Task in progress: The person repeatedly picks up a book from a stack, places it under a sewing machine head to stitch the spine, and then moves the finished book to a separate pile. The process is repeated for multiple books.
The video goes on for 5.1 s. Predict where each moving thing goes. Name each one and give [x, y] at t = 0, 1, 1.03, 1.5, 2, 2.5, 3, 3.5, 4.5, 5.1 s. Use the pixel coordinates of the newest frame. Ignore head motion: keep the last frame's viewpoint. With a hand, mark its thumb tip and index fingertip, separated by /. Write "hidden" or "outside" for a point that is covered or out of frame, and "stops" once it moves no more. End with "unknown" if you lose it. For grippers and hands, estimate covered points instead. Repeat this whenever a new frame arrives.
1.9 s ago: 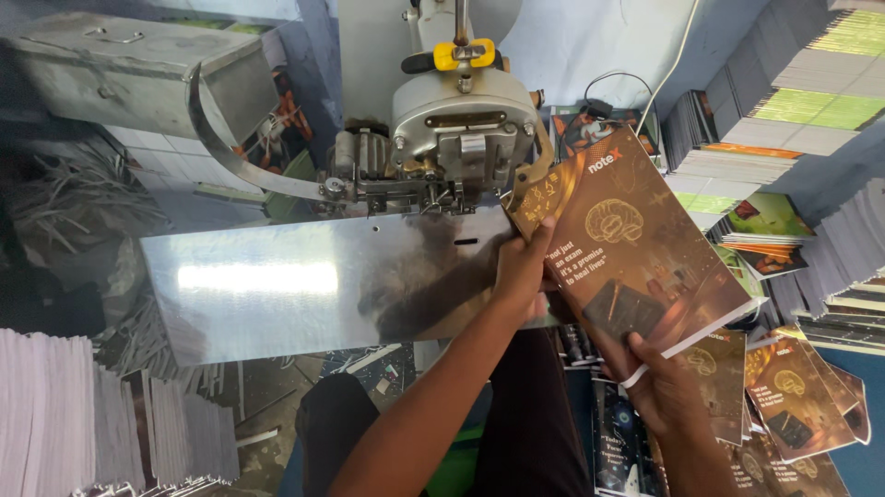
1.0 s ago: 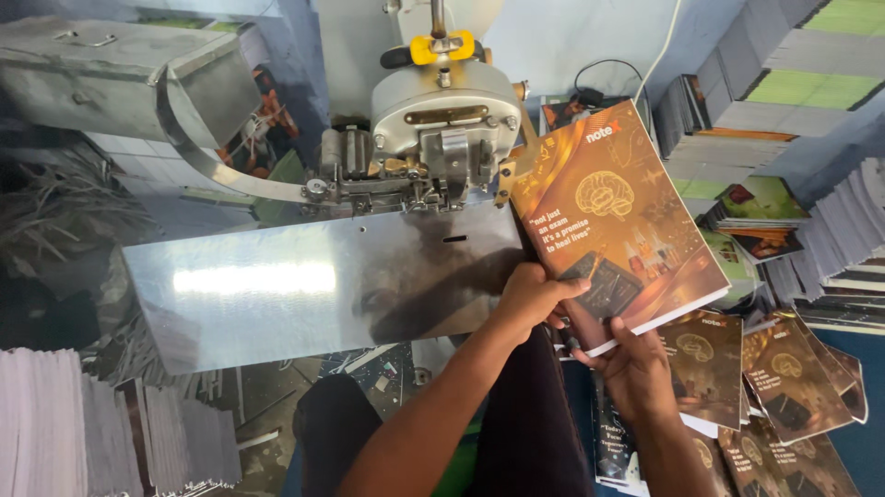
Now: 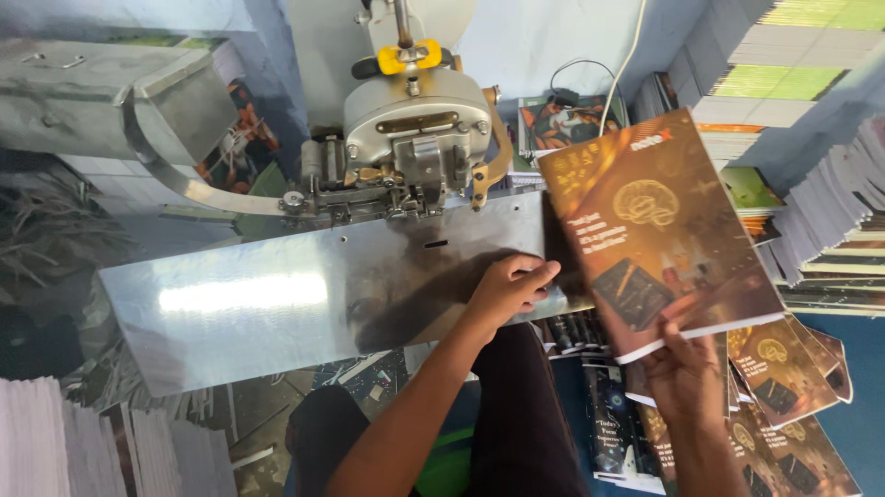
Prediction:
brown noteX notebook: [660, 235] [757, 348] [755, 350] [727, 347] [692, 351] [669, 353] stops
left hand: [552, 267]/[549, 271] [549, 269]/[551, 267] [549, 269]/[550, 267] [545, 269]/[545, 266] [547, 269]/[547, 266] [544, 271]/[545, 267] [486, 278]/[501, 283] [386, 283]/[387, 284] [201, 315]/[202, 305] [9, 425]/outside
right hand: [669, 329]/[676, 299] [748, 400]/[757, 393] [748, 399]/[756, 391] [736, 374]/[731, 374] [741, 384]/[730, 379] [765, 333]/[751, 327] [704, 283]/[710, 261] [607, 264]/[614, 231] [366, 274]/[358, 234] [351, 267]/[337, 229]

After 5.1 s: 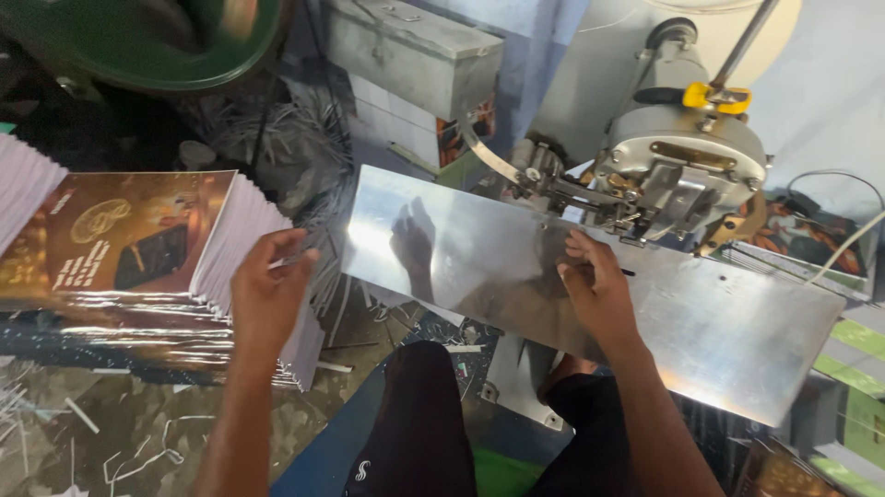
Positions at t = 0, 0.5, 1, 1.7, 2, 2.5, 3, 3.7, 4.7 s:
brown noteX notebook: [122, 232] [122, 232] [115, 220] [148, 232] [159, 232] [192, 246] [210, 247] [226, 242] [298, 196]
left hand: [311, 254]/[300, 235] [204, 301]/[183, 254] [195, 279]/[191, 258] [258, 290]/[249, 267] [275, 300]/[255, 268] [231, 215]/[223, 194] [248, 202]/[233, 183] [257, 195]/[238, 180] [135, 216]/[160, 159]
right hand: [565, 270]/[574, 233] [564, 272]/[573, 234] [562, 272]/[572, 236] [350, 273]/[349, 264] [293, 265]/[281, 272] [311, 279]/[309, 262] [319, 278]/[318, 262] [327, 288]/[325, 290] [412, 249]/[402, 261]

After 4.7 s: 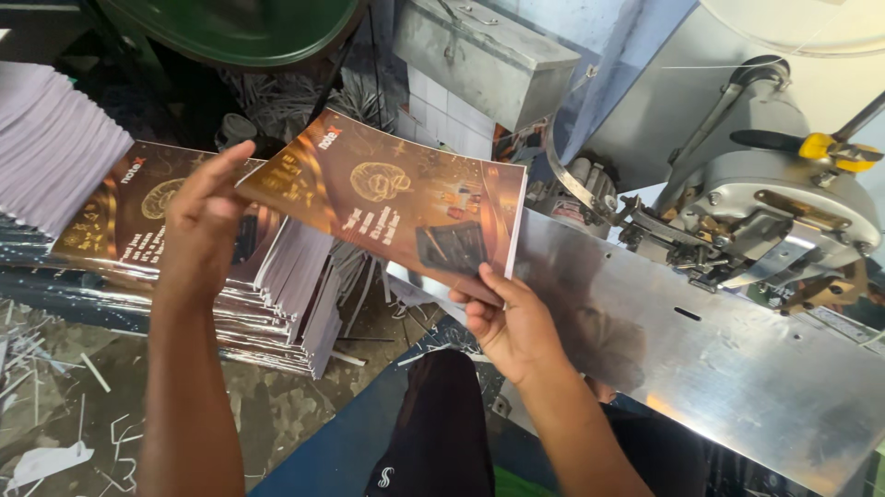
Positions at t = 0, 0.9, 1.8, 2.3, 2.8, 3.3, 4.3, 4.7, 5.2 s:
brown noteX notebook: [394, 200] [470, 230] [480, 253] [489, 253] [497, 259] [504, 262] [559, 296] [597, 311] [606, 313]
left hand: [229, 203]/[253, 143] [421, 150]/[424, 120] [432, 179]/[424, 163] [439, 179]/[428, 170] [449, 182]/[434, 172] [454, 182]/[442, 174] [515, 212]/[512, 187] [548, 223]/[546, 197] [556, 230]/[554, 204]
right hand: [490, 266]/[477, 277] [595, 216]/[563, 222] [581, 236]/[567, 250] [586, 239]/[584, 271] [596, 247]/[591, 272] [606, 248]/[598, 272] [681, 279]/[674, 300] [722, 294]/[716, 323] [726, 309]/[757, 284]

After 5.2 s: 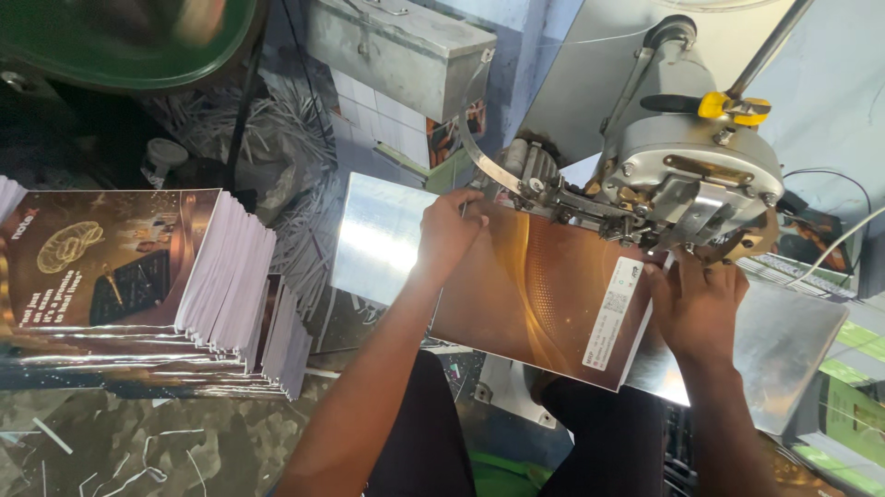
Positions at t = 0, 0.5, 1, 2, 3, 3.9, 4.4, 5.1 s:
brown noteX notebook: [542, 294] [546, 295] [546, 297] [586, 313] [617, 317] [669, 333] [696, 345] [703, 347]
left hand: [484, 219]/[478, 193] [485, 223]/[480, 193] [487, 225]/[482, 193] [514, 255]/[520, 223] [541, 261]/[543, 228] [584, 276]/[594, 250] [604, 298]/[612, 251] [611, 300]/[617, 255]
right hand: [649, 273]/[673, 245] [657, 273]/[665, 247] [657, 274]/[666, 253] [702, 292]/[714, 279] [731, 298]/[740, 279] [651, 275]/[663, 256] [670, 284]/[675, 253] [677, 288]/[678, 257]

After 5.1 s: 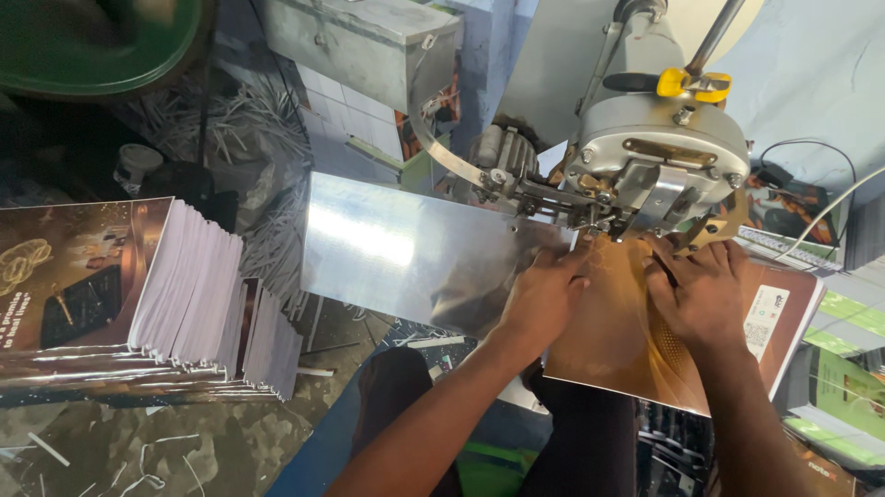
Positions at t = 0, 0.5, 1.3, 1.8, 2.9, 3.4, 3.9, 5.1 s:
brown noteX notebook: [676, 327] [678, 328] [713, 334] [838, 365] [824, 343] [816, 337] [818, 352] [868, 373]
left hand: [585, 284]/[589, 238] [586, 286]/[591, 239] [652, 343]/[644, 305] [847, 373]/[826, 378] [755, 322]/[764, 335] [755, 330]/[742, 347] [755, 334]/[752, 349] [783, 375]/[751, 374]
right hand: [650, 269]/[650, 237] [651, 271]/[653, 242] [744, 314]/[758, 248] outside [793, 399]/[805, 345] [759, 398]/[787, 343] [837, 444]/[801, 416] [834, 472]/[854, 446]

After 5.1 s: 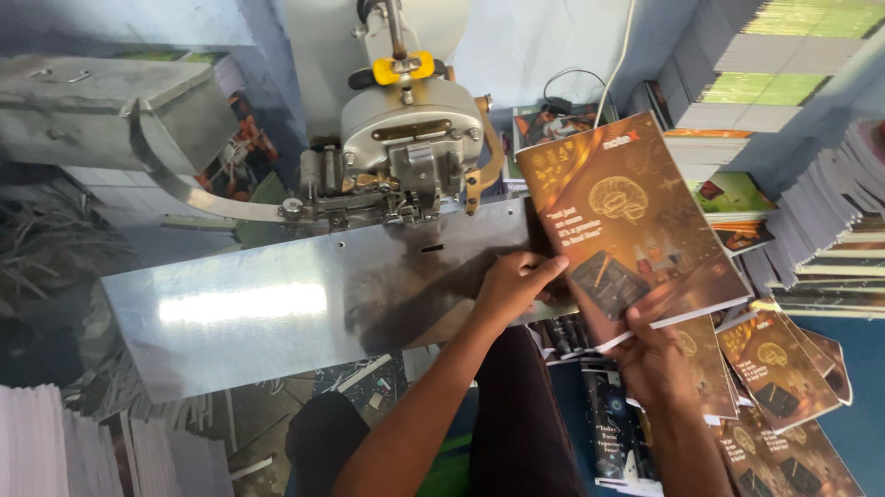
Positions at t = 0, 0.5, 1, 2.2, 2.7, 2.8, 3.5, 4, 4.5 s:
brown noteX notebook: [632, 232] [773, 302] [780, 343] [777, 373] [752, 384] [752, 384] [752, 384] [752, 384] hidden
left hand: [559, 264]/[550, 273] [549, 267]/[552, 269] [557, 261]/[557, 265] [545, 270]/[546, 261] [485, 278]/[483, 275] [461, 276]/[460, 273] [311, 297]/[298, 274] [258, 312]/[223, 281] [224, 335]/[195, 283]
right hand: [631, 318]/[638, 291] [758, 369]/[768, 348] [770, 390]/[771, 392] [732, 326]/[736, 322] [659, 283]/[675, 262] [637, 280]/[652, 258] [491, 275]/[484, 250] [363, 297]/[345, 269] [252, 283]/[232, 244]

